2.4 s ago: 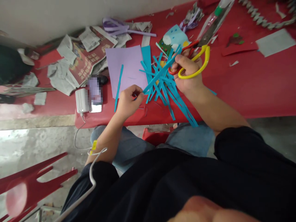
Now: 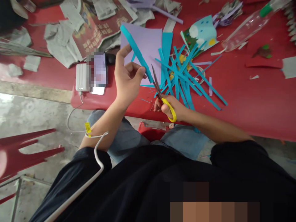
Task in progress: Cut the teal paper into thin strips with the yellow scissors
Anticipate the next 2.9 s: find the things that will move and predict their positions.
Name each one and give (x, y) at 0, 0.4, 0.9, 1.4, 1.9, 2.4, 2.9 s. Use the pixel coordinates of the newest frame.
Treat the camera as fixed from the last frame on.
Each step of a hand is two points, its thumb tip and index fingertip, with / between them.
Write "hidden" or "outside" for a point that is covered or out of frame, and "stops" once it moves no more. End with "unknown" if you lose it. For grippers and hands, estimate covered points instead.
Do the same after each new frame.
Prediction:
teal paper strip: (139, 55) (140, 58) (144, 62) (145, 67) (146, 69) stops
left hand: (145, 64)/(132, 47) (147, 69)/(134, 51) (151, 71)/(139, 56) (147, 70)/(144, 73) (148, 70)/(144, 76) (151, 72)/(148, 79) (152, 73)/(149, 80)
right hand: (160, 109)/(160, 109) (160, 109)/(160, 109) (158, 107)/(160, 109) (157, 105)/(163, 111) (160, 101)/(161, 110) stops

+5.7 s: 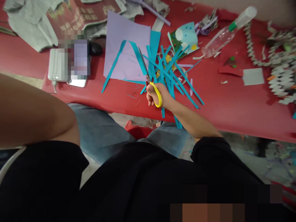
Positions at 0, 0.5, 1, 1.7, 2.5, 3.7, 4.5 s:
yellow-handled scissors: (149, 81) (148, 78) (150, 78) (144, 82) (145, 86) (144, 87) (143, 88)
teal paper strip: (138, 55) (136, 51) (138, 47) (133, 57) (134, 64) (133, 65) (129, 65)
right hand: (143, 84)/(150, 100) (143, 84)/(150, 100) (144, 79)/(149, 95) (137, 89)/(146, 99) (147, 91)/(144, 105) (139, 93)/(145, 104) (136, 94)/(144, 103)

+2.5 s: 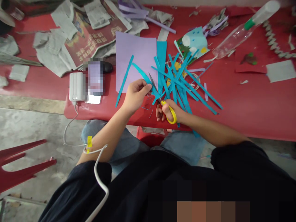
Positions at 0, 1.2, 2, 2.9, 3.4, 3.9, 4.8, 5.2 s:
yellow-handled scissors: (160, 99) (158, 100) (157, 102) (159, 99) (159, 99) (159, 99) (171, 90) (164, 94)
teal paper strip: (147, 80) (146, 81) (142, 80) (145, 78) (143, 75) (141, 71) (146, 79) (138, 78)
left hand: (150, 85)/(147, 91) (149, 83)/(143, 94) (140, 76)/(138, 86) (148, 84)/(147, 91) (149, 83)/(146, 91) (147, 83)/(145, 91) (150, 81)/(149, 89) (139, 72)/(137, 83)
right hand: (164, 106)/(159, 117) (155, 107)/(160, 116) (152, 109)/(159, 116) (161, 107)/(158, 117) (160, 107)/(159, 117) (153, 108)/(159, 115) (157, 100)/(161, 105) (154, 105)/(157, 111)

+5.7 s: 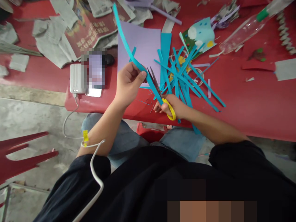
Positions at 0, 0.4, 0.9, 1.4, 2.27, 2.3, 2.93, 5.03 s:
teal paper strip: (135, 62) (139, 63) (139, 61) (143, 66) (141, 69) (141, 70) (141, 71) (149, 69)
left hand: (149, 69)/(141, 74) (147, 69)/(137, 70) (146, 72)/(139, 71) (149, 74)/(144, 74) (147, 76)/(142, 75) (147, 76)/(142, 75) (146, 76)/(142, 75) (152, 83)/(147, 64)
right hand: (157, 109)/(157, 109) (154, 108)/(157, 110) (154, 107)/(156, 111) (159, 104)/(157, 111) (155, 103)/(158, 111) (154, 103)/(158, 111) (150, 103)/(159, 109) (162, 103)/(159, 111)

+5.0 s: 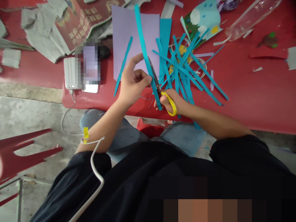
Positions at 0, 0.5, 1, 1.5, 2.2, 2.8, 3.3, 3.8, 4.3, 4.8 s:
teal paper strip: (147, 60) (147, 63) (147, 62) (144, 66) (149, 72) (150, 74) (150, 74) (146, 75) (148, 74) (150, 76)
left hand: (150, 76)/(144, 55) (153, 76)/(146, 57) (153, 76)/(144, 57) (145, 62)/(141, 71) (152, 70)/(144, 77) (151, 74)/(146, 80) (151, 73)/(146, 80) (145, 63)/(141, 77) (148, 63)/(143, 79) (151, 66)/(145, 81)
right hand: (160, 97)/(158, 106) (156, 96)/(159, 105) (155, 94)/(161, 104) (154, 99)/(159, 107) (160, 98)/(157, 109) (159, 98)/(158, 108) (157, 98)/(157, 107) (151, 100)/(158, 108) (157, 100)/(158, 108) (159, 98)/(159, 106)

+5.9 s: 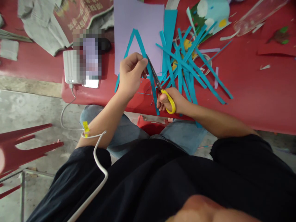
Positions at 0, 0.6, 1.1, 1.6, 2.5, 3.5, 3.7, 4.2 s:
yellow-handled scissors: (159, 85) (160, 84) (160, 84) (160, 84) (162, 83) (162, 83) (162, 83) (188, 64)
teal paper strip: (149, 70) (154, 74) (154, 74) (154, 73) (157, 75) (157, 76) (157, 75) (155, 73)
left hand: (145, 49)/(140, 69) (155, 59)/(147, 73) (154, 58)/(146, 74) (153, 57)/(146, 74) (158, 63)/(150, 77) (159, 62)/(152, 78) (158, 62)/(152, 78) (154, 58)/(146, 74)
right hand: (154, 98)/(160, 106) (159, 95)/(160, 103) (157, 95)/(160, 104) (159, 98)/(160, 103) (161, 95)/(161, 103) (155, 97)/(161, 104) (156, 96)/(161, 103) (159, 79)/(169, 85)

